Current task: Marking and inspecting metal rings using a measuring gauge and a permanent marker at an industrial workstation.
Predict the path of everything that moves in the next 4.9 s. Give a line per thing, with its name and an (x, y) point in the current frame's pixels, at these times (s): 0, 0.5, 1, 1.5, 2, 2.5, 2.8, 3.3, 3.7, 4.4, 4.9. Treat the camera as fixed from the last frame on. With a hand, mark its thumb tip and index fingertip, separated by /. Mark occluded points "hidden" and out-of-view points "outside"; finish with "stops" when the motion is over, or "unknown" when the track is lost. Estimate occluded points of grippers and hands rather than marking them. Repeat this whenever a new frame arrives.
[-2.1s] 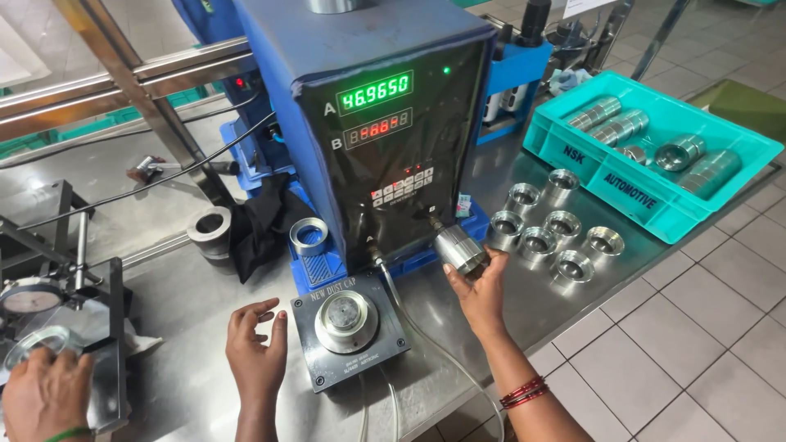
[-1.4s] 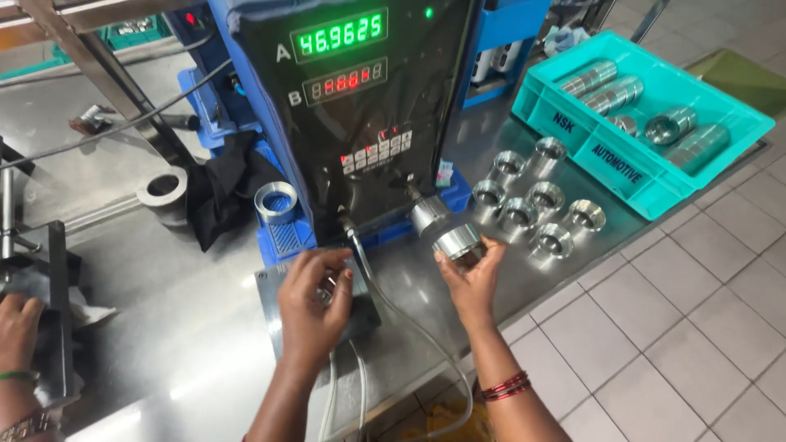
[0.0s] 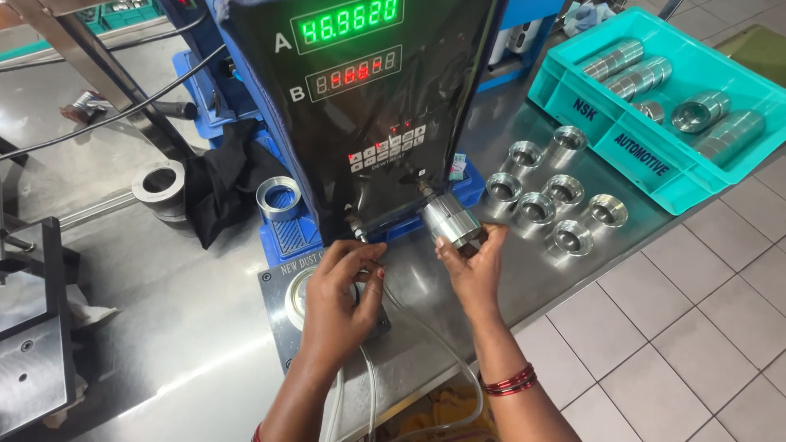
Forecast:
shiny steel ring: (318, 293) (318, 293) (318, 293) (318, 293) (310, 303) (172, 315) (222, 353) (208, 349) stops
shiny steel ring: (457, 227) (452, 221) (443, 222) (443, 218) (466, 275) (304, 299) (308, 303) (317, 301) stops
shiny steel ring: (570, 239) (570, 239) (570, 239) (570, 239) (570, 239) (570, 239) (570, 239) (558, 239) (494, 265) (460, 233) (456, 220)
left hand: (378, 272)/(383, 248) (411, 274)/(414, 245) (291, 306)/(290, 281) (257, 323)/(252, 296) (340, 320)/(284, 265) (251, 301)/(175, 266) (259, 345)/(208, 319) (242, 313)/(221, 289) (236, 305)/(223, 284) (243, 301)/(236, 284) (244, 303)/(237, 287)
right hand: (439, 239)/(477, 216) (453, 231)/(467, 221) (454, 228)/(466, 209) (436, 233)/(460, 199) (470, 259)/(464, 248) (304, 325)/(305, 254) (308, 327)/(311, 260) (540, 252)/(584, 222) (477, 282)/(505, 245) (438, 250)/(479, 223) (438, 232)/(474, 211)

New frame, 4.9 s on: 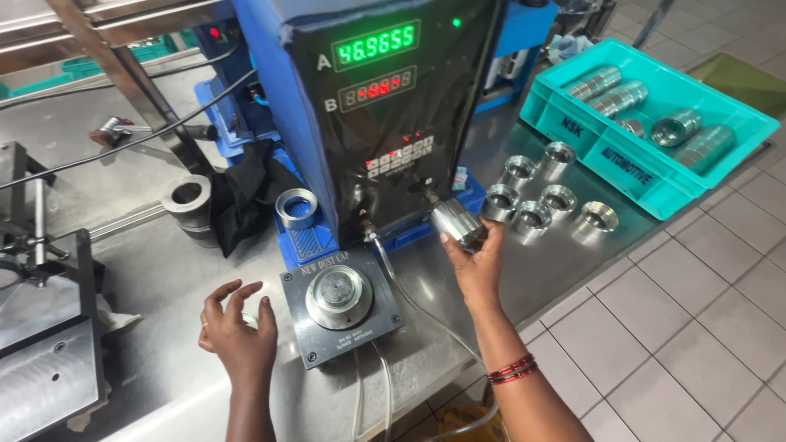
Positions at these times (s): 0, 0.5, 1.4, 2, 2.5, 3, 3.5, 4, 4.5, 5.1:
shiny steel ring: (336, 291) (336, 291) (336, 291) (336, 291) (331, 288) (252, 333) (239, 331) stops
shiny steel ring: (459, 225) (454, 226) (452, 225) (453, 224) (427, 275) (333, 289) stops
shiny steel ring: (531, 217) (531, 217) (531, 217) (531, 217) (531, 217) (531, 217) (528, 239) (461, 235) (459, 226) (451, 220)
left hand: (266, 303)/(260, 288) (409, 274)/(391, 240) (372, 278)/(372, 255) (307, 316)/(296, 269) (359, 304)/(309, 245) (284, 336)/(229, 311) (265, 317)/(241, 292) (283, 299)/(270, 278) (281, 299)/(274, 283) (272, 291)/(265, 272)
right hand: (444, 234)/(476, 215) (476, 225)/(474, 207) (448, 241)/(468, 210) (462, 218)/(468, 216) (426, 295)/(419, 250) (327, 320)/(331, 259) (513, 253)/(538, 229) (443, 248)/(478, 223) (458, 229)/(473, 223) (454, 231)/(480, 204)

